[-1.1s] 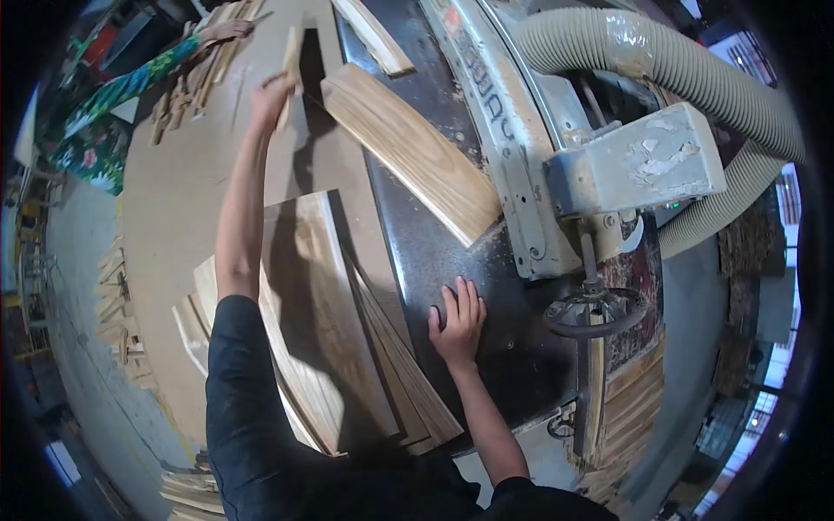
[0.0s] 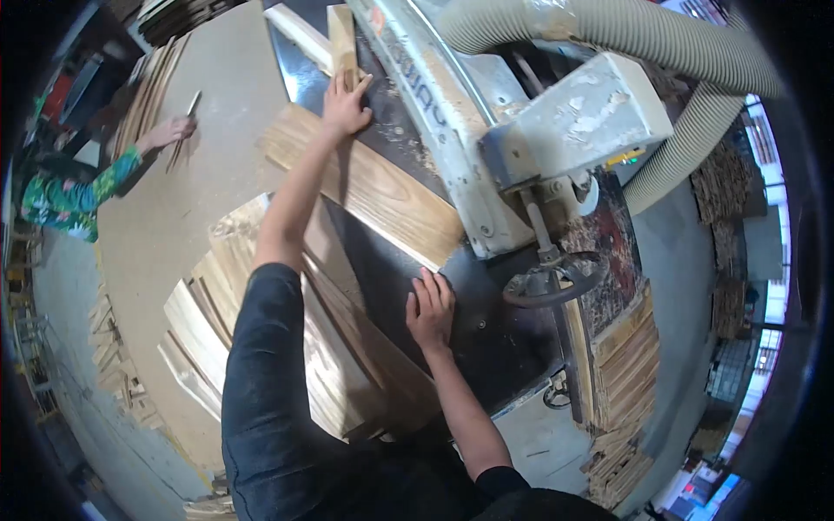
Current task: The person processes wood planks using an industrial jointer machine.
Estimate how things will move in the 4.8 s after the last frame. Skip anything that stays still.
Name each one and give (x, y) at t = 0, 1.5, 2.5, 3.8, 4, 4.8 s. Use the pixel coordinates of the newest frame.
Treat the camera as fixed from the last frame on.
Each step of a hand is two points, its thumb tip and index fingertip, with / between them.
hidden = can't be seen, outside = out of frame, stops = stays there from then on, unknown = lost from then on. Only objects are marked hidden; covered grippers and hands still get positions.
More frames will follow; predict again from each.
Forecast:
narrow tan wood plank: (343, 49) (346, 118) (467, 331) (542, 309) (535, 288) hidden
narrow pale wood plank: (310, 42) (310, 42) (310, 42) (310, 42) (310, 42) (532, 373)
wide brown wood board: (365, 186) (330, 178) (343, 224) stops
left hand: (369, 109)/(368, 79) (413, 169)/(379, 124) (498, 349)/(479, 335) (549, 302)/(534, 281) (507, 285)/(501, 276) (542, 381)/(532, 372)
right hand: (417, 294)/(421, 281) (417, 292)/(428, 275) (492, 393)/(492, 386) (546, 329)/(532, 348) (543, 311)/(529, 332) (542, 428)/(546, 416)

